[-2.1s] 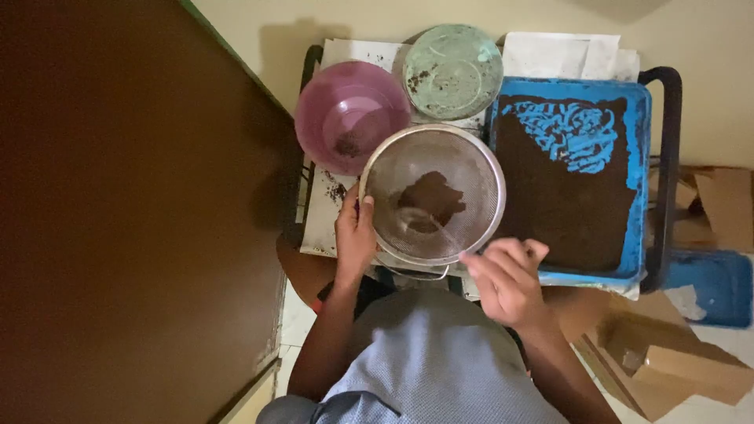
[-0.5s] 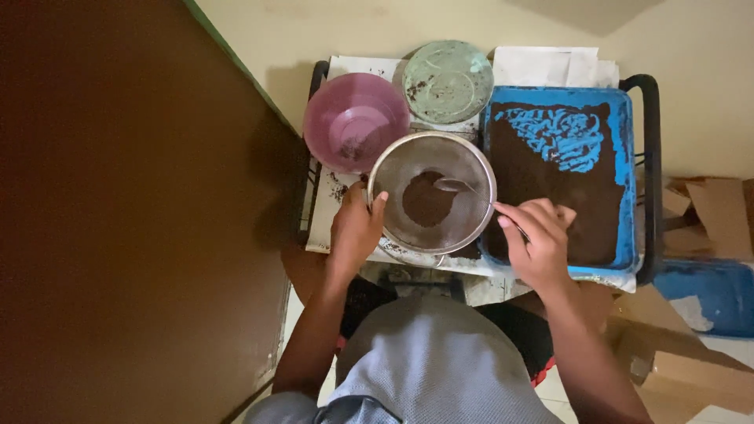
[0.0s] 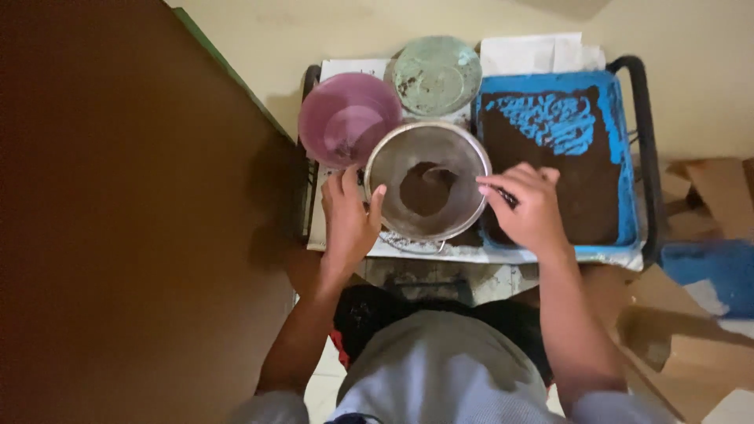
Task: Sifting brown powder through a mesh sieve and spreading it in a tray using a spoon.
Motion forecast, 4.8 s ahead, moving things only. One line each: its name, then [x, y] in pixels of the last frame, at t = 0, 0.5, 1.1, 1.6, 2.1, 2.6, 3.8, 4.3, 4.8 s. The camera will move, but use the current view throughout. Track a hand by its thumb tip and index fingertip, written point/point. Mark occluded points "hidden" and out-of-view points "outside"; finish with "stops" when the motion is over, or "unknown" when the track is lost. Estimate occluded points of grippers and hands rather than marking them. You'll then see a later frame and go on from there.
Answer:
metal spoon: [471, 185] [444, 192] [450, 183] [447, 187] [451, 186] [455, 174] [463, 181] [465, 175] [452, 183]
left hand: [383, 187]/[359, 164] [388, 184]/[366, 158] [374, 189]/[348, 182] [367, 194]/[358, 187] [363, 192]/[360, 183] [365, 191]/[365, 185] [360, 189]/[360, 180] stops
right hand: [482, 189]/[480, 182] [439, 201]/[440, 194] [459, 185]/[451, 181] [462, 188]/[453, 186] [464, 185]/[456, 178] [462, 182]/[456, 173] [475, 188]/[469, 179] [472, 182]/[468, 173] [459, 186]/[453, 177]

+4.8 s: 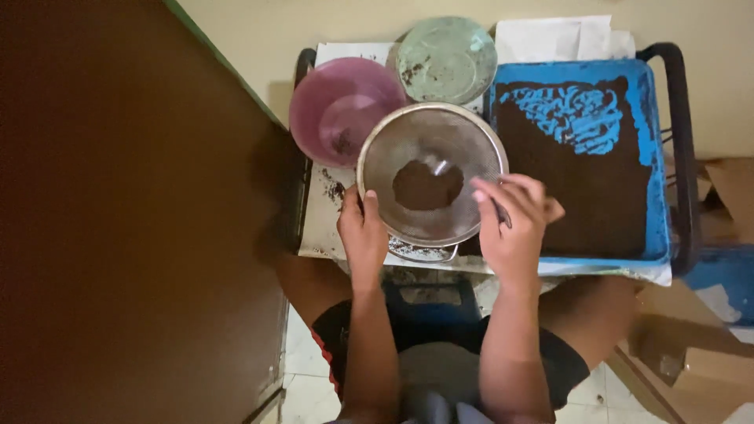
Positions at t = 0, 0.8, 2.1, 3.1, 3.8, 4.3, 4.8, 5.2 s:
metal spoon: [470, 186] [457, 181] [466, 185] [466, 190] [483, 195] [482, 197] [482, 197] [486, 188]
left hand: [368, 192]/[365, 180] [369, 191]/[369, 180] [367, 194]/[371, 188] [367, 194]/[375, 187] [370, 195]/[375, 188] [370, 194]/[377, 190] stops
right hand: [477, 190]/[471, 179] [475, 190]/[464, 179] [484, 197]/[475, 188] [487, 199]/[478, 193] [497, 195]/[486, 189] [496, 195]/[485, 189] [491, 193]/[481, 190] [499, 187]/[492, 173]

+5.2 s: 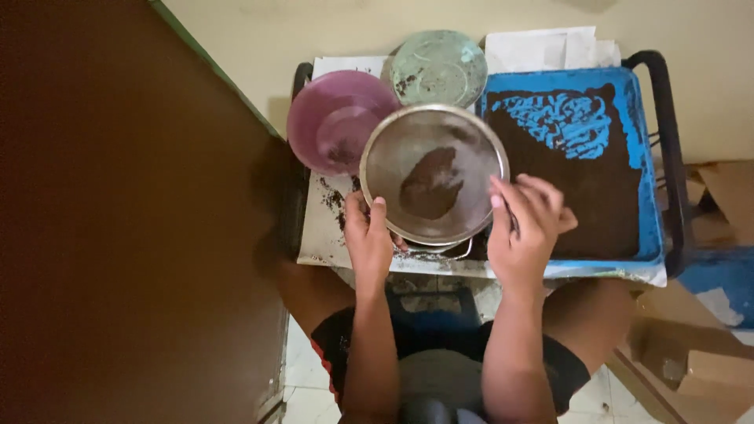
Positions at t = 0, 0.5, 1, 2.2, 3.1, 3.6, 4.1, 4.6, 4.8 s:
metal spoon: [483, 192] [482, 186] [476, 188] [480, 189] [470, 199] [473, 190] [478, 186] stops
right hand: [496, 191]/[488, 178] [496, 191]/[488, 179] [486, 196]/[479, 180] [501, 198]/[489, 191] [492, 207]/[484, 202] [493, 200]/[485, 194] [492, 195]/[485, 183] [502, 191]/[496, 175] [500, 191]/[493, 178]

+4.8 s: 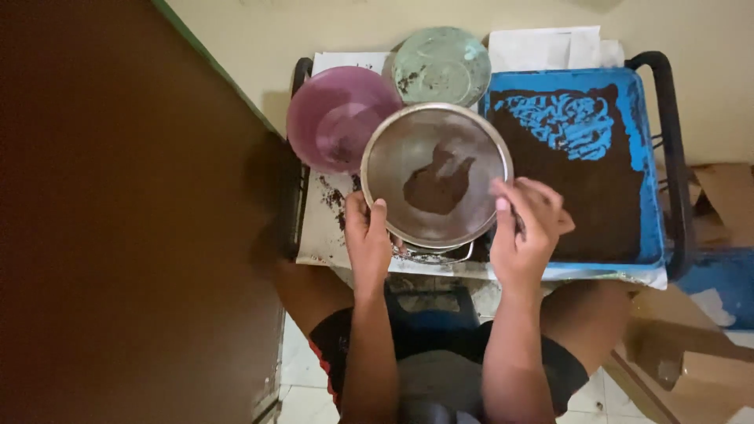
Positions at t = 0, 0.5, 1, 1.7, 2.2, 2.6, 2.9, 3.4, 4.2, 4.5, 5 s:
round metal mesh sieve: [437, 175] [441, 176] [436, 177] [430, 173] [434, 173] [438, 170] [434, 146] [436, 160] [437, 181] [433, 191] [432, 194]
metal spoon: [484, 185] [482, 182] [476, 189] [483, 189] [486, 185] [479, 196] [551, 191] [523, 189] [586, 148] [544, 181] [548, 189]
left hand: [373, 203]/[381, 200] [377, 203]/[385, 199] [376, 203]/[381, 199] [372, 203]/[374, 199] [374, 206]/[381, 201] [373, 191]/[377, 183] [364, 177]/[362, 167] [372, 188]/[371, 178] [388, 207]/[367, 203] [375, 213]/[361, 201] [370, 213]/[360, 199]
right hand: [500, 192]/[494, 179] [494, 190]/[487, 177] [496, 196]/[487, 189] [499, 197]/[488, 185] [498, 196]/[492, 185] [506, 202]/[498, 191] [607, 208]/[601, 183] [537, 214]/[526, 208] [603, 204]/[598, 184] [571, 226]/[556, 212] [538, 236]/[535, 229]

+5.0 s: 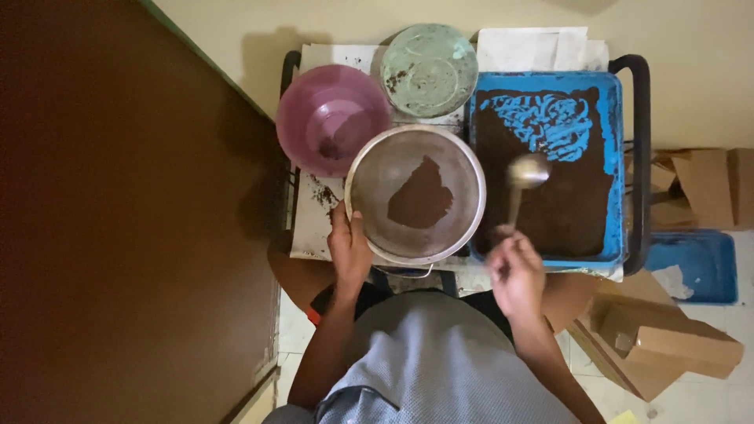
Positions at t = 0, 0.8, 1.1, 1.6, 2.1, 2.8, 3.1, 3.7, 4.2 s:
round metal mesh sieve: [415, 194] [412, 182] [409, 182] [396, 186] [405, 193] [412, 182] [418, 175] [422, 179] [428, 178]
metal spoon: [516, 206] [482, 211] [519, 198] [604, 196] [588, 198] stops
left hand: [356, 212]/[347, 196] [349, 208]/[343, 191] [348, 208]/[345, 191] [340, 208]/[331, 196] [351, 217]/[345, 208] [370, 226]/[369, 227] [363, 226]/[370, 234] [314, 180]/[307, 152] [319, 184]/[315, 151]
right hand: [509, 237]/[507, 230] [488, 249]/[474, 233] [510, 236]/[503, 218] [591, 229]/[588, 224] [628, 226]/[648, 216] [442, 222]/[474, 189] [450, 218]/[478, 179] [457, 227]/[476, 186] [460, 227]/[483, 188]

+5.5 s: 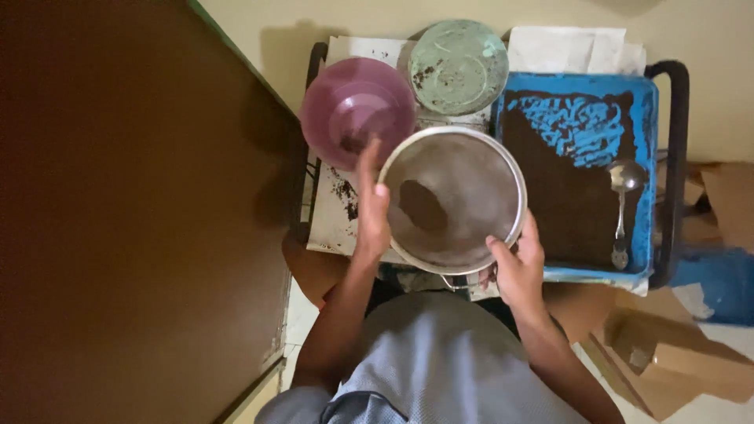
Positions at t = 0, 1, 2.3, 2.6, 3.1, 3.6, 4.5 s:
round metal mesh sieve: [452, 200] [445, 200] [444, 203] [444, 203] [445, 203] [445, 203] [470, 188]
left hand: [376, 182]/[374, 140] [378, 182]/[384, 151] [378, 178]/[383, 152] [377, 177]/[383, 152] [377, 176]/[384, 151] [370, 181]/[377, 155] [324, 143]/[326, 98]
right hand: [492, 237]/[519, 200] [480, 236]/[501, 197] [483, 237]/[502, 199] [483, 238]/[501, 201] [481, 239]/[502, 200] [477, 238]/[506, 209] [519, 215]/[545, 185]

